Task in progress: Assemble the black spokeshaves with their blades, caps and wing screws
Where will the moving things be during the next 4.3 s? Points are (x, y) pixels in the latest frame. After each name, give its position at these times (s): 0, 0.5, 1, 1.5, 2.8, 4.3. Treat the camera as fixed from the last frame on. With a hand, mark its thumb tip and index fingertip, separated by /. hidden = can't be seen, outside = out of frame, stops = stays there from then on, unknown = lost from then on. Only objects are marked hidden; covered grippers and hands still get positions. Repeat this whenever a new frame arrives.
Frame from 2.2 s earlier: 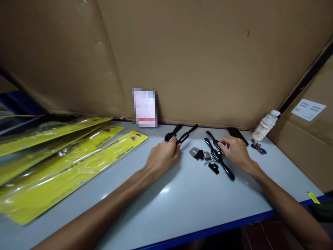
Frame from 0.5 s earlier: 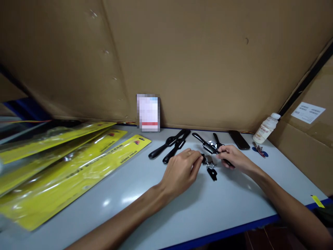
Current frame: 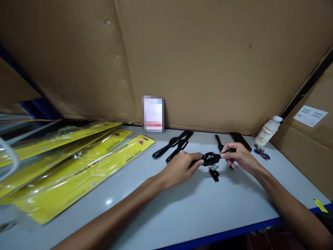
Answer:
left hand: (203, 160)/(196, 169) (207, 163)/(205, 171) (207, 168)/(207, 170) (207, 165)/(203, 173) (207, 163)/(201, 169) (206, 167)/(203, 173)
right hand: (221, 155)/(223, 155) (213, 158)/(221, 164) (210, 160)/(219, 166) (214, 162)/(210, 162) (216, 160)/(208, 157) (211, 162)/(209, 162)

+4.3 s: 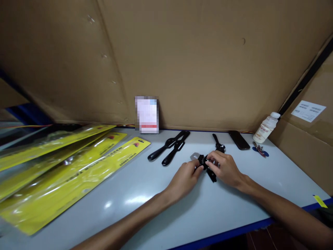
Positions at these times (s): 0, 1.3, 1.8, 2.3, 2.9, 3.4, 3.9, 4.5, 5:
black spokeshave body: (203, 160) (203, 160) (203, 161) (205, 159) (204, 161) (196, 149) (185, 146) (187, 148) (190, 148)
black spokeshave body: (220, 147) (220, 147) (220, 147) (220, 147) (220, 147) (220, 147) (221, 148) (222, 143) (213, 165)
right hand: (208, 161)/(206, 161) (211, 161)/(207, 163) (208, 162)/(207, 165) (213, 161)/(205, 154) (209, 161)/(204, 158) (216, 159)/(216, 161) (221, 156)/(228, 159) (223, 150)/(226, 154) (222, 165)/(226, 164)

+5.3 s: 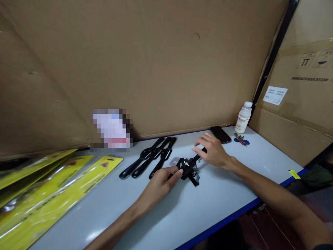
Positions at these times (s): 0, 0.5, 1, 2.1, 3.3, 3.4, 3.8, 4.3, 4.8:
right hand: (192, 148)/(194, 148) (188, 164)/(185, 164) (187, 165)/(184, 165) (192, 160)/(187, 165) (192, 161)/(185, 164) (192, 160)/(184, 163) (192, 161)/(184, 167) (191, 162)/(184, 167) (180, 167)/(187, 164)

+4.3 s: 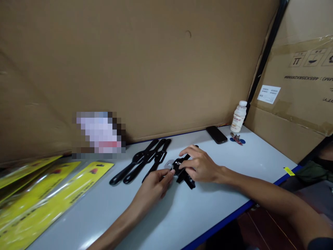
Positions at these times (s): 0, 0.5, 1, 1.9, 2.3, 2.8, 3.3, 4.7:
black spokeshave body: (178, 165) (178, 167) (178, 166) (174, 163) (174, 160) (175, 160) (172, 157) (165, 158)
left hand: (179, 169)/(167, 185) (176, 171)/(171, 184) (173, 172)/(173, 181) (169, 167)/(160, 181) (171, 163)/(162, 180) (172, 163)/(164, 179) (166, 163)/(159, 179) (159, 168)/(157, 168)
right hand: (187, 164)/(180, 170) (175, 170)/(183, 166) (178, 168)/(182, 166) (183, 169)/(190, 171) (181, 162)/(186, 167) (183, 165)/(188, 168) (193, 165)/(200, 167) (199, 150)/(199, 155)

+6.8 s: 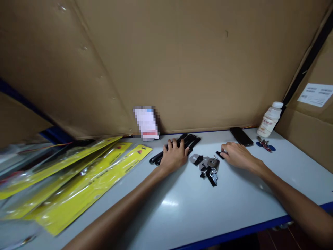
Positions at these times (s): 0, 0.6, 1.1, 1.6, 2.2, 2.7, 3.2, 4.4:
black spokeshave body: (170, 146) (181, 141) hidden hidden (186, 134) stops
black spokeshave body: (180, 143) (191, 140) hidden hidden (188, 137) stops
black spokeshave body: (186, 144) (195, 143) hidden hidden (190, 141) stops
black spokeshave body: (189, 148) (195, 147) (194, 143) (190, 145) (192, 143) (184, 142) (180, 146) (185, 152)
slotted steel blade: hidden hidden hidden hidden hidden hidden (200, 168) (212, 149)
black spokeshave cap: (220, 154) (219, 153) (219, 155) (200, 157) stops
left hand: (188, 147)/(182, 139) (194, 144)/(195, 137) (193, 140)/(195, 135) (186, 150)/(184, 148) (190, 148)/(184, 153) (184, 150)/(175, 164) (180, 150)/(183, 157) (185, 155)/(186, 165)
right hand: (223, 153)/(224, 155) (224, 156)/(228, 158) (217, 156)/(216, 159) (220, 145)/(218, 147) (219, 146)/(217, 148) (206, 159)/(202, 159) (206, 166)/(206, 167) (216, 147)/(218, 145)

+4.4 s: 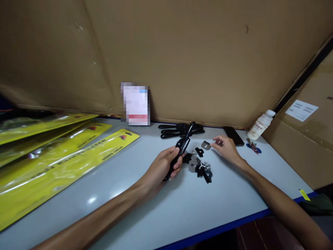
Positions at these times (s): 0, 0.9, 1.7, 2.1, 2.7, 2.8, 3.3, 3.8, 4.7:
black spokeshave body: (183, 144) (185, 145) (192, 149) (194, 153) (194, 157) (194, 157) (186, 150) stops
slotted steel blade: (206, 145) (212, 148) (202, 150) (196, 155) (193, 155) (193, 155) (184, 148) stops
silver wing screw: hidden hidden hidden hidden hidden hidden (206, 166) (205, 165) (210, 154)
left hand: (183, 148)/(183, 158) (184, 149)/(183, 159) (193, 153)/(190, 163) (193, 153)/(190, 165) (195, 156)/(194, 168) (195, 157)/(194, 168) (184, 151)/(181, 161) stops
right hand: (211, 144)/(213, 142) (213, 151)/(212, 149) (202, 151)/(204, 153) (202, 153)/(203, 159) (200, 156)/(201, 161) (199, 157)/(201, 162) (216, 141)/(215, 144) (203, 171)/(196, 168) (210, 150)/(210, 152)

